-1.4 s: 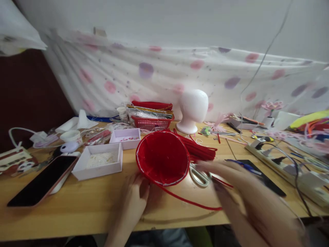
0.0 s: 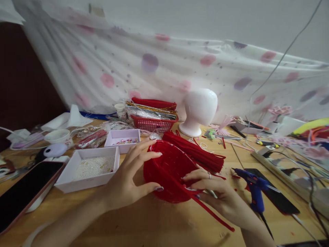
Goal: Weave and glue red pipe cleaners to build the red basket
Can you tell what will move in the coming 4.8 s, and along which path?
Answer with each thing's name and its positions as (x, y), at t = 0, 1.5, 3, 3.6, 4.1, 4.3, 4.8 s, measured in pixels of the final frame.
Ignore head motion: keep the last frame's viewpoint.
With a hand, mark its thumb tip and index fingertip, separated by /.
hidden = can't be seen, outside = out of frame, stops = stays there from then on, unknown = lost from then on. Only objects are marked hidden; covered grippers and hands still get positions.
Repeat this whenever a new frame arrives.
red pipe cleaner basket: (171, 172) (174, 164) (173, 163) (173, 163) (174, 164) (175, 164) (177, 165)
long red pipe cleaner: (202, 204) (186, 187) (177, 178) (176, 177) (177, 177) (176, 178) (177, 183)
left hand: (160, 181)/(161, 156) (168, 178)/(165, 169) (163, 176)/(161, 168) (163, 174)/(161, 168) (163, 175)/(160, 168) (162, 174)/(160, 169) (162, 176)/(160, 171)
right hand: (194, 192)/(188, 192) (196, 188)/(190, 188) (195, 184)/(182, 183) (192, 180)/(181, 181) (194, 179)/(181, 181) (193, 180)/(180, 182) (195, 187)/(181, 189)

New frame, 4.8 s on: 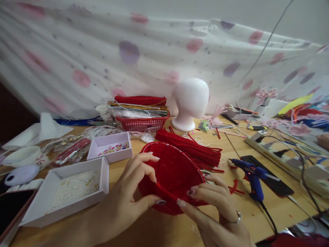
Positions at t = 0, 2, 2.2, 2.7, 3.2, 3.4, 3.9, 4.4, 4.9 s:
red pipe cleaner basket: (172, 177) outside stops
left hand: (157, 190)/(153, 185) outside outside unknown

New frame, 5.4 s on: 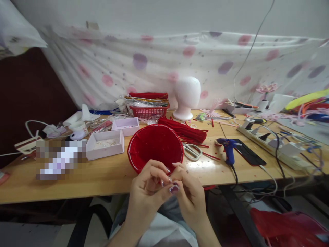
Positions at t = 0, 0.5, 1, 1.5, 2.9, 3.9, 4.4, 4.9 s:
left hand: (178, 188)/(171, 184) (176, 207)/(170, 199) (169, 184)/(176, 184) (161, 184)/(170, 185) (161, 179)/(169, 181) (159, 174)/(165, 182) (85, 171)/(87, 187) (98, 170)/(103, 162)
right hand: (172, 180)/(168, 191) (177, 192)/(176, 202) (172, 182)/(173, 195) (168, 180)/(172, 196) (167, 177)/(172, 194) (167, 180)/(172, 197) (185, 166)/(179, 164) (176, 163)/(173, 166)

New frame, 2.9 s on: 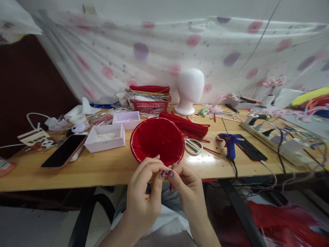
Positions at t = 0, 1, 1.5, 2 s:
left hand: (161, 171)/(169, 173) (160, 166)/(165, 174) (86, 163)/(88, 178) (99, 162)/(104, 155)
right hand: (168, 169)/(172, 186) (167, 172)/(172, 188) (186, 159)/(180, 158) (176, 157)/(174, 159)

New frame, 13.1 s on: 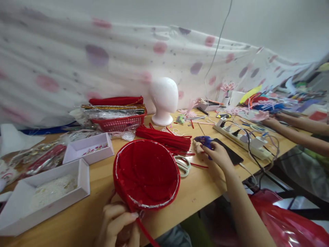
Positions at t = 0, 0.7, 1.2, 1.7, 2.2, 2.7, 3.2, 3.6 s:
long red pipe cleaner: (147, 233) (156, 246) (168, 210) (166, 203) (172, 201) (179, 193) (180, 191) (172, 185)
left hand: (129, 214)/(135, 219) (143, 223)/(129, 229) (138, 218)/(129, 210) (157, 202)/(112, 183) (153, 202)/(110, 181) (152, 201)/(110, 180) (148, 200)/(107, 181) (147, 201)/(105, 180)
right hand: (202, 142)/(204, 143) (165, 240)/(152, 231) (190, 209)/(164, 210) (183, 201)/(162, 204) (186, 202)/(159, 208) (182, 197)/(165, 203) (186, 193)/(166, 198) (183, 187)/(165, 195)

